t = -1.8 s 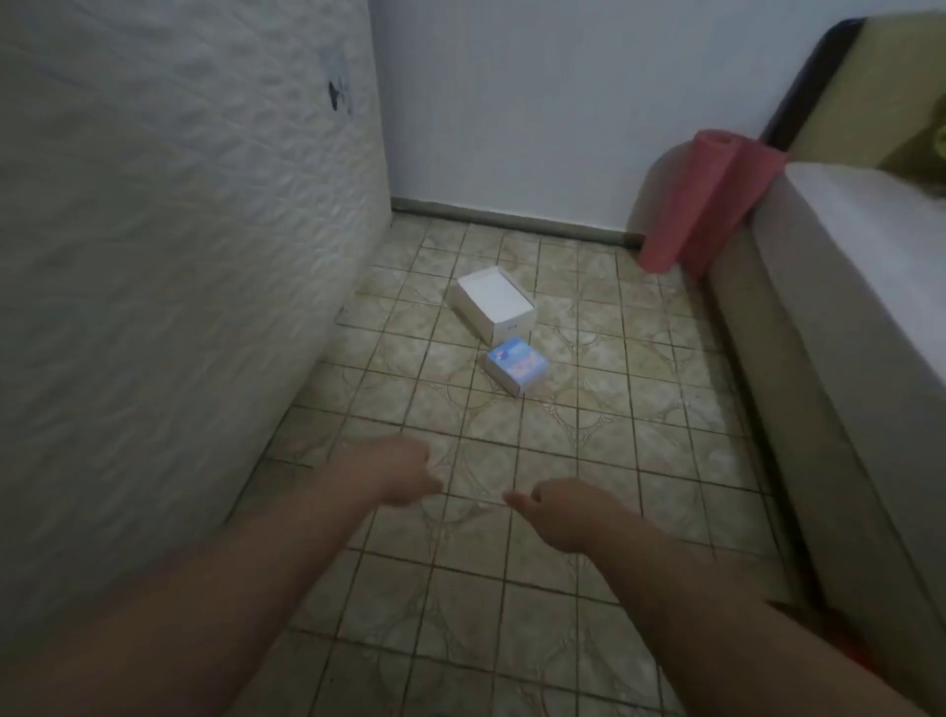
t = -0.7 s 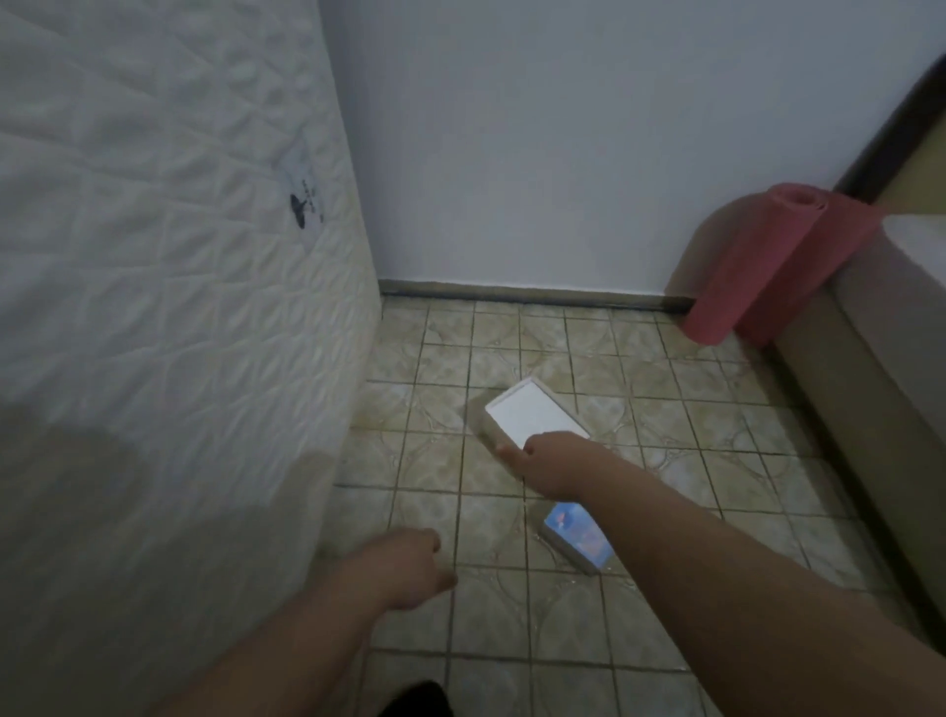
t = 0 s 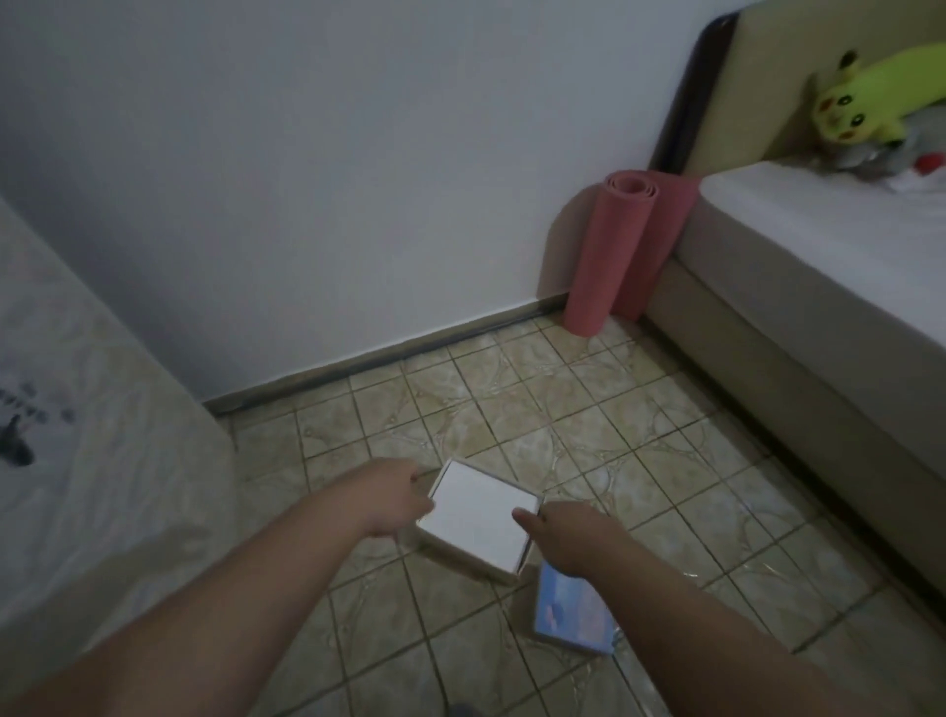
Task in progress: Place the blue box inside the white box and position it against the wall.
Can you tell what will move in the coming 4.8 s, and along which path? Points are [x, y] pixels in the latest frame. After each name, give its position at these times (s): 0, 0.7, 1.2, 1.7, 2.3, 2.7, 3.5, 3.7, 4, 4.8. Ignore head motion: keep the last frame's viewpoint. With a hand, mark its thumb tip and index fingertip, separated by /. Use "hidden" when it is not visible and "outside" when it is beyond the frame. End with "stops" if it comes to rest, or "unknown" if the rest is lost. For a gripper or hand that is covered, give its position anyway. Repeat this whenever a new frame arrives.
white cardboard box: [477, 517] [477, 517] [477, 517] [479, 516] [482, 517] [483, 518] [353, 420] [325, 396] [307, 386] [307, 413]
left hand: [434, 496]/[420, 476] [443, 414]/[448, 402] [447, 437]/[453, 407] [451, 487]/[445, 452] [444, 499]/[443, 468] [442, 498]/[444, 472] [301, 428]/[288, 402] [274, 407]/[257, 383] [262, 400]/[241, 385] [266, 421]/[248, 405]
right hand: [513, 503]/[544, 527] [517, 404]/[537, 435] [526, 501]/[550, 484] [521, 527]/[547, 508] [530, 536]/[547, 518] [530, 536]/[543, 521] [406, 410]/[403, 399] [375, 378]/[373, 370] [353, 363]/[351, 356] [349, 390]/[350, 382]

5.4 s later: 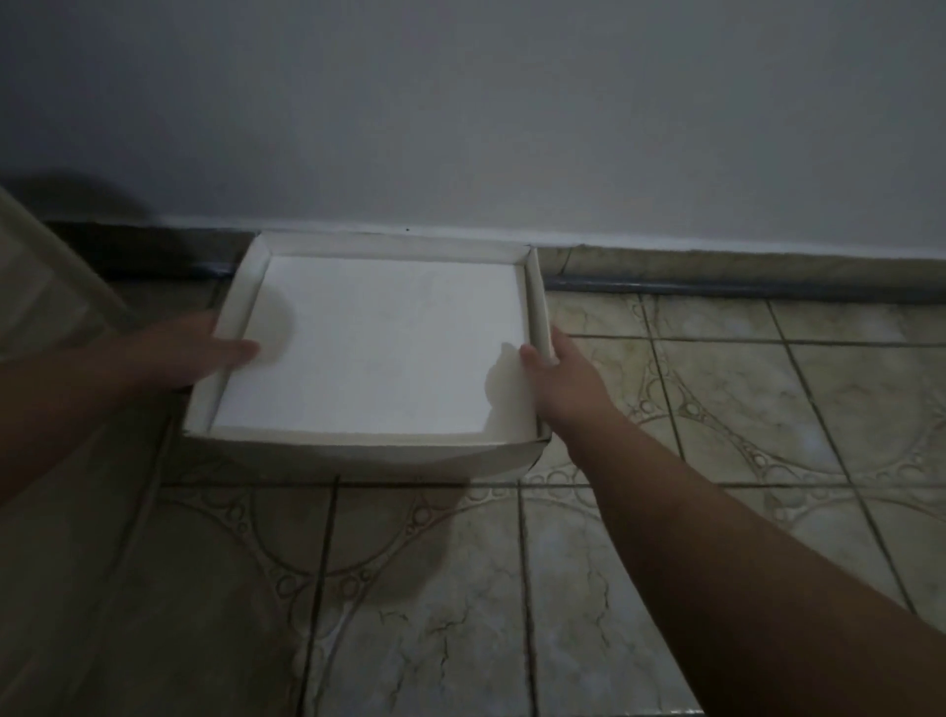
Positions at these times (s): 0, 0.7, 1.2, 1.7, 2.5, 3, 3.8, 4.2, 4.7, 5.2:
white cardboard box: [378, 355] hidden hidden hidden hidden hidden [364, 411] stops
blue printed box: hidden hidden hidden hidden hidden hidden outside [527, 216] [344, 267] [362, 316]
left hand: [261, 344]/[258, 333] outside unknown

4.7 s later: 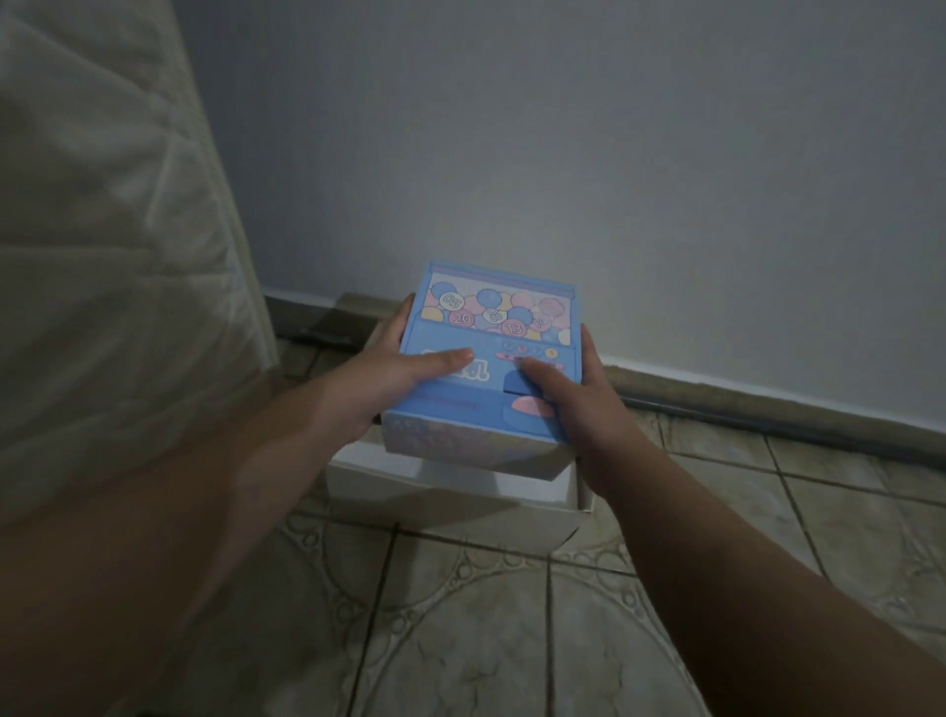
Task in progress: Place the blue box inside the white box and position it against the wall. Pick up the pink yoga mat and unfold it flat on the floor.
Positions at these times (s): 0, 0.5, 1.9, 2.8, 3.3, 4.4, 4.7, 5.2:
blue printed box: [488, 362] [473, 394] [486, 381] [486, 381] [486, 381] hidden hidden hidden
left hand: [471, 355]/[453, 307] [468, 392]/[447, 345] [762, 488]/[695, 386] unknown
right hand: [520, 361]/[541, 324] [499, 393]/[523, 357] outside unknown

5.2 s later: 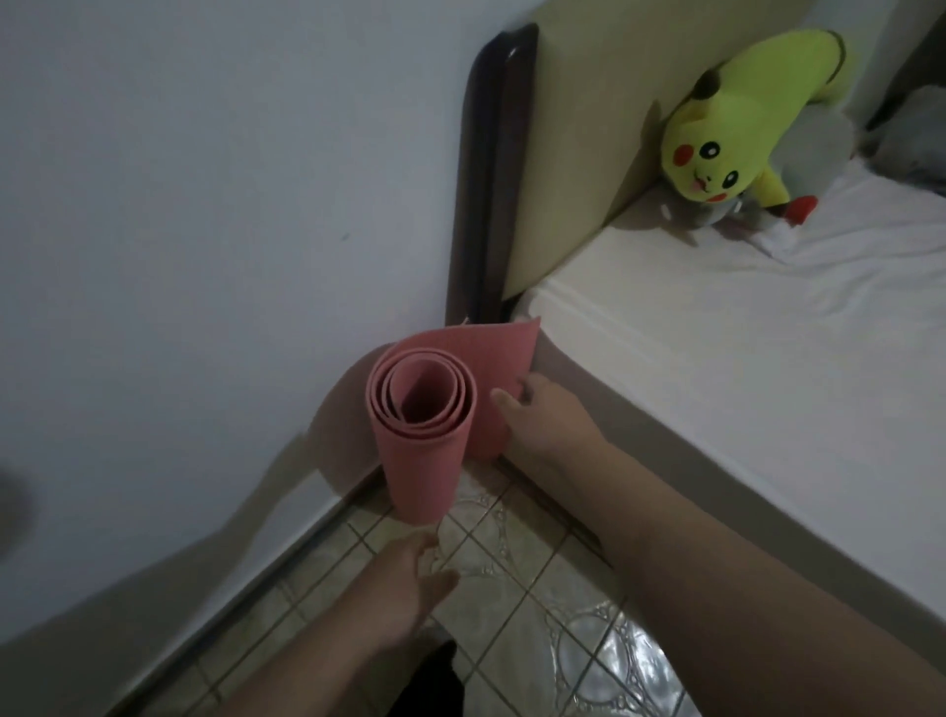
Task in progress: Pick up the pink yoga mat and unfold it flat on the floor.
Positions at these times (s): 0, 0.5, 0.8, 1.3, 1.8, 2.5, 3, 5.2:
pink yoga mat: [433, 417] [429, 422] [424, 430] [445, 468] [560, 545] outside outside outside
left hand: [459, 565]/[442, 531] [410, 373]/[363, 344] [393, 390]/[376, 357] [429, 427]/[424, 387] [581, 578]/[585, 501] outside unknown
right hand: [489, 383]/[513, 373] [441, 359]/[477, 307] [447, 371]/[476, 354] [492, 437]/[500, 388] [705, 624]/[685, 534] unknown

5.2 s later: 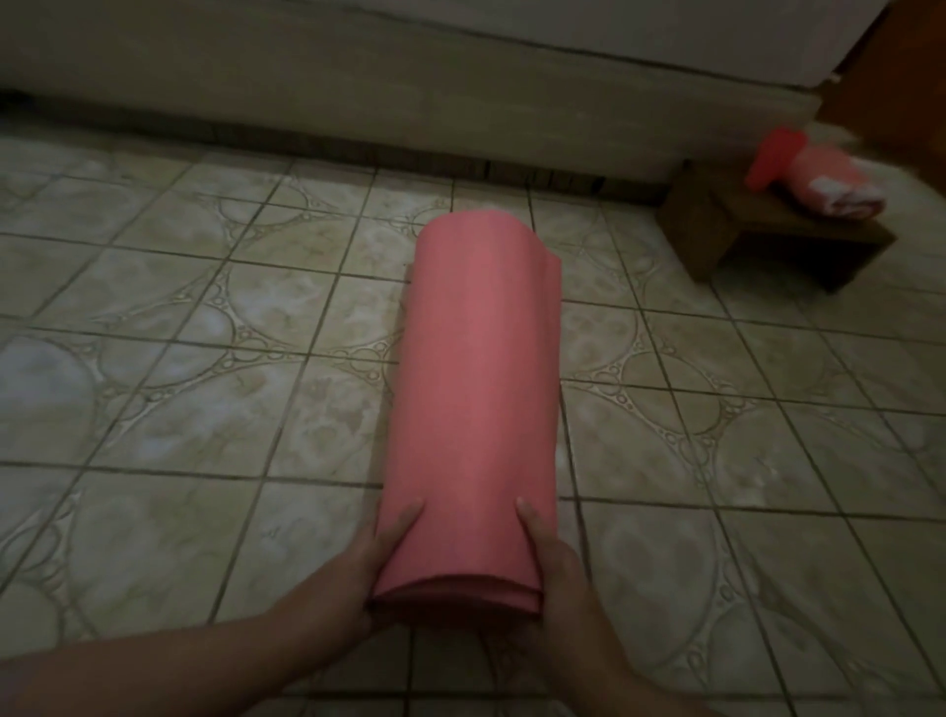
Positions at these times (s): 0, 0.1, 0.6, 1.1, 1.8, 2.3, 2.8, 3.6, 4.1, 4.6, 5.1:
pink yoga mat: [473, 414] [477, 422] [475, 476] [469, 481] [359, 454] [368, 461] [370, 471] [380, 461] [387, 463] [403, 464] [365, 464]
left hand: [421, 601]/[410, 501] [426, 612]/[419, 506] outside/[411, 555] [425, 675]/[438, 501] [327, 580]/[315, 463] [340, 642]/[356, 506] [369, 571]/[383, 476] [377, 482]/[357, 439] [434, 491]/[434, 453] [402, 594]/[387, 483] [353, 605]/[339, 491]
right hand: [478, 587]/[510, 497] [492, 602]/[526, 499] [483, 711]/[526, 553] [470, 676]/[523, 536] [418, 541]/[405, 518] [422, 518]/[419, 479] [414, 549]/[438, 482] [466, 555]/[524, 440] [485, 444]/[580, 431] [543, 480]/[600, 423] [510, 488]/[561, 423]

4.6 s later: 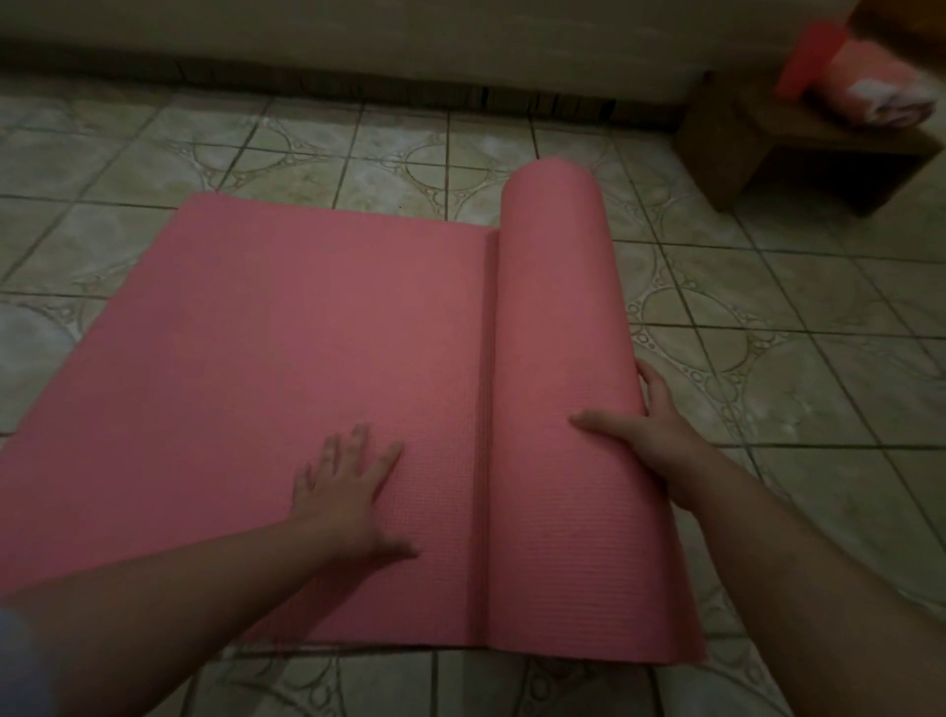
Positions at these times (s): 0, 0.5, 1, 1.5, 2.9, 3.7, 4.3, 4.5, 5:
pink yoga mat: [414, 414] [373, 415] [324, 438] [367, 437] [336, 443] [276, 449] [291, 428] [295, 424] [326, 442]
left hand: [422, 547]/[398, 435] [371, 560]/[348, 445] [309, 564]/[286, 461] [361, 512]/[342, 442] [386, 539]/[335, 456] [261, 560]/[222, 457] [313, 521]/[289, 437] [309, 521]/[288, 438] [373, 543]/[326, 444]
right hand: [568, 422]/[625, 359] [532, 431]/[584, 361] [503, 457]/[580, 368] [629, 420]/[621, 421] [606, 443]/[600, 430] [452, 493]/[506, 440] [423, 415]/[490, 392] [344, 470]/[486, 413] [525, 518]/[579, 422]

